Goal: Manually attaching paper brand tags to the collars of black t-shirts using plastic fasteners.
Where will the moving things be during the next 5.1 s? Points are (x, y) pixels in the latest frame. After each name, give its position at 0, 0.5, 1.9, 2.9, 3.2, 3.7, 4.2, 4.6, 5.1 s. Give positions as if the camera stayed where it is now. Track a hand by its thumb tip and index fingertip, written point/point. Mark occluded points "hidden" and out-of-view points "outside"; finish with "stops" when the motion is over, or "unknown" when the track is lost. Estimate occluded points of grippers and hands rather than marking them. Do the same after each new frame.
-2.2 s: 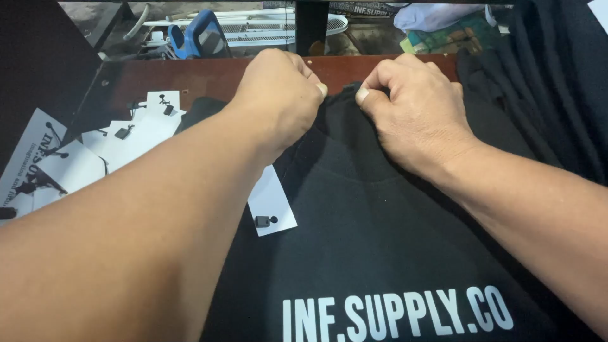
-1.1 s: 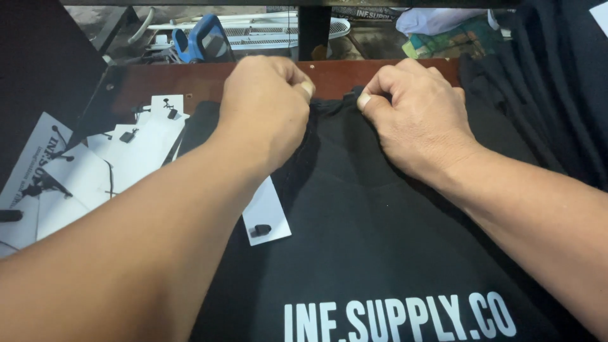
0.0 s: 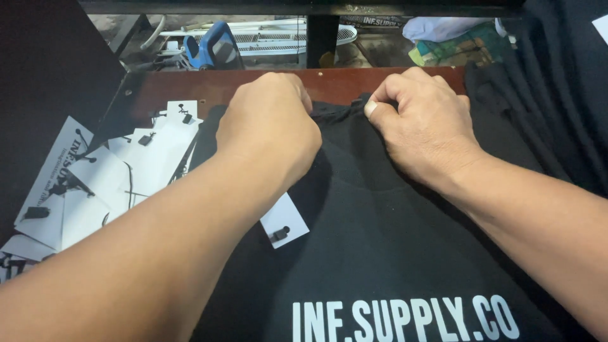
left hand: (292, 138)/(307, 122) (350, 102)/(350, 114) (351, 106)/(342, 122) (324, 101)/(326, 109) (323, 100)/(331, 108) (330, 99)/(340, 110) (337, 98)/(343, 112) (336, 98)/(341, 112) (342, 99)/(346, 112)
right hand: (375, 103)/(372, 118) (357, 109)/(349, 85) (354, 116)/(351, 107) (395, 103)/(382, 90) (372, 109)/(366, 109) (369, 104)/(363, 117) stops

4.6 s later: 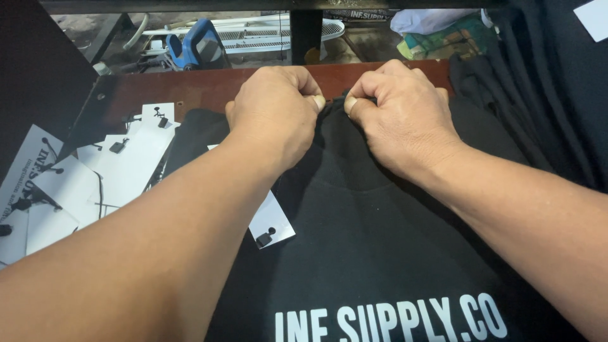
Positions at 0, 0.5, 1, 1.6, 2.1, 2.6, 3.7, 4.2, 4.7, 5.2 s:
left hand: (318, 96)/(323, 110) (324, 97)/(329, 110) (324, 97)/(328, 108) (304, 104)/(321, 111) (317, 99)/(324, 109) (326, 95)/(328, 108) (321, 96)/(329, 111) (313, 102)/(325, 115) (310, 107)/(326, 115) (305, 111)/(325, 119)
right hand: (353, 101)/(346, 116) (355, 102)/(346, 116) (353, 99)/(344, 116) (355, 100)/(346, 116) (353, 100)/(347, 118) (352, 102)/(346, 115) (355, 102)/(347, 118) (352, 103)/(347, 97) (351, 102)/(345, 101) (353, 101)/(351, 114)

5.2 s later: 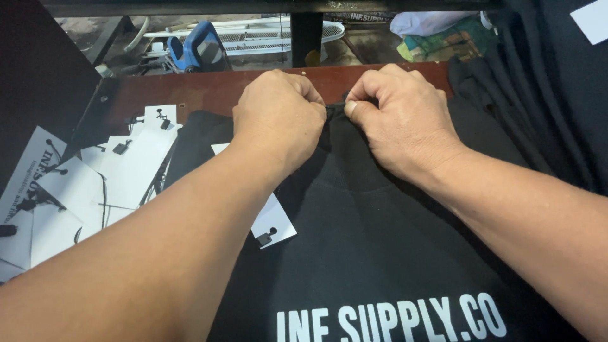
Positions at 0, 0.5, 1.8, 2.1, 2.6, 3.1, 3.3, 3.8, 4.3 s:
left hand: (304, 113)/(324, 121) (305, 108)/(322, 121) (320, 107)/(329, 115) (317, 106)/(325, 115) (312, 111)/(326, 119) (316, 102)/(324, 114) (307, 108)/(322, 116) (307, 108)/(320, 120) (309, 102)/(318, 118)

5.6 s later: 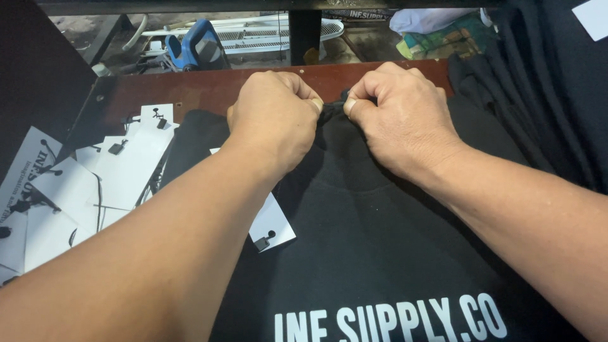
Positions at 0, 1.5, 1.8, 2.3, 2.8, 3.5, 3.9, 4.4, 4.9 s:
left hand: (306, 106)/(319, 119) (303, 106)/(323, 118) (300, 106)/(318, 120) (304, 109)/(319, 120) (302, 110)/(318, 120) (305, 110)/(319, 126) (309, 108)/(322, 124) (306, 108)/(322, 124) (323, 107)/(332, 120)

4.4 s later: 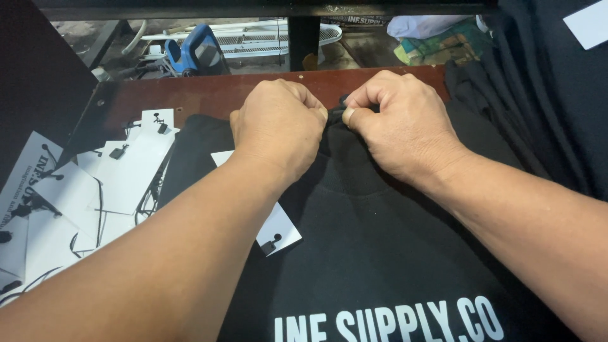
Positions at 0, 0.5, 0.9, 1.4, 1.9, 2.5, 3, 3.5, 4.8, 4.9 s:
left hand: (306, 113)/(322, 129) (323, 112)/(331, 125) (307, 112)/(331, 124) (318, 111)/(323, 122) (312, 115)/(327, 124) (312, 119)/(325, 123) (322, 112)/(327, 120) (317, 94)/(314, 118) (323, 114)/(321, 119) (322, 118)/(321, 124)

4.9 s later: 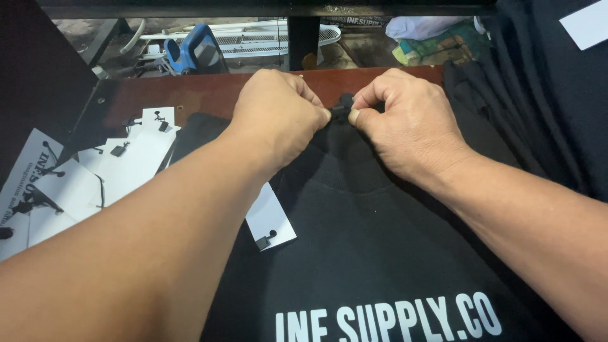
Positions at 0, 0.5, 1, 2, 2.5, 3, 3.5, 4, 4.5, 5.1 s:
white paper brand tag with black fastener: (269, 216) (270, 221) (269, 219) (272, 227) (275, 227) (271, 224) (263, 211) (268, 219) (272, 226) (267, 216)
left hand: (322, 117)/(321, 122) (320, 113)/(327, 120) (320, 108)/(320, 116) (338, 103)/(335, 113) (330, 93)/(334, 110) (327, 83)/(336, 105) (321, 98)/(315, 107) (324, 101)/(327, 113) (332, 102)/(335, 114) (325, 102)/(324, 113)
right hand: (357, 115)/(356, 120) (361, 114)/(355, 121) (359, 113)/(355, 121) (360, 115)/(355, 119) (345, 108)/(342, 110) (351, 108)/(348, 118) (351, 108)/(347, 119) (354, 106)/(349, 121) stops

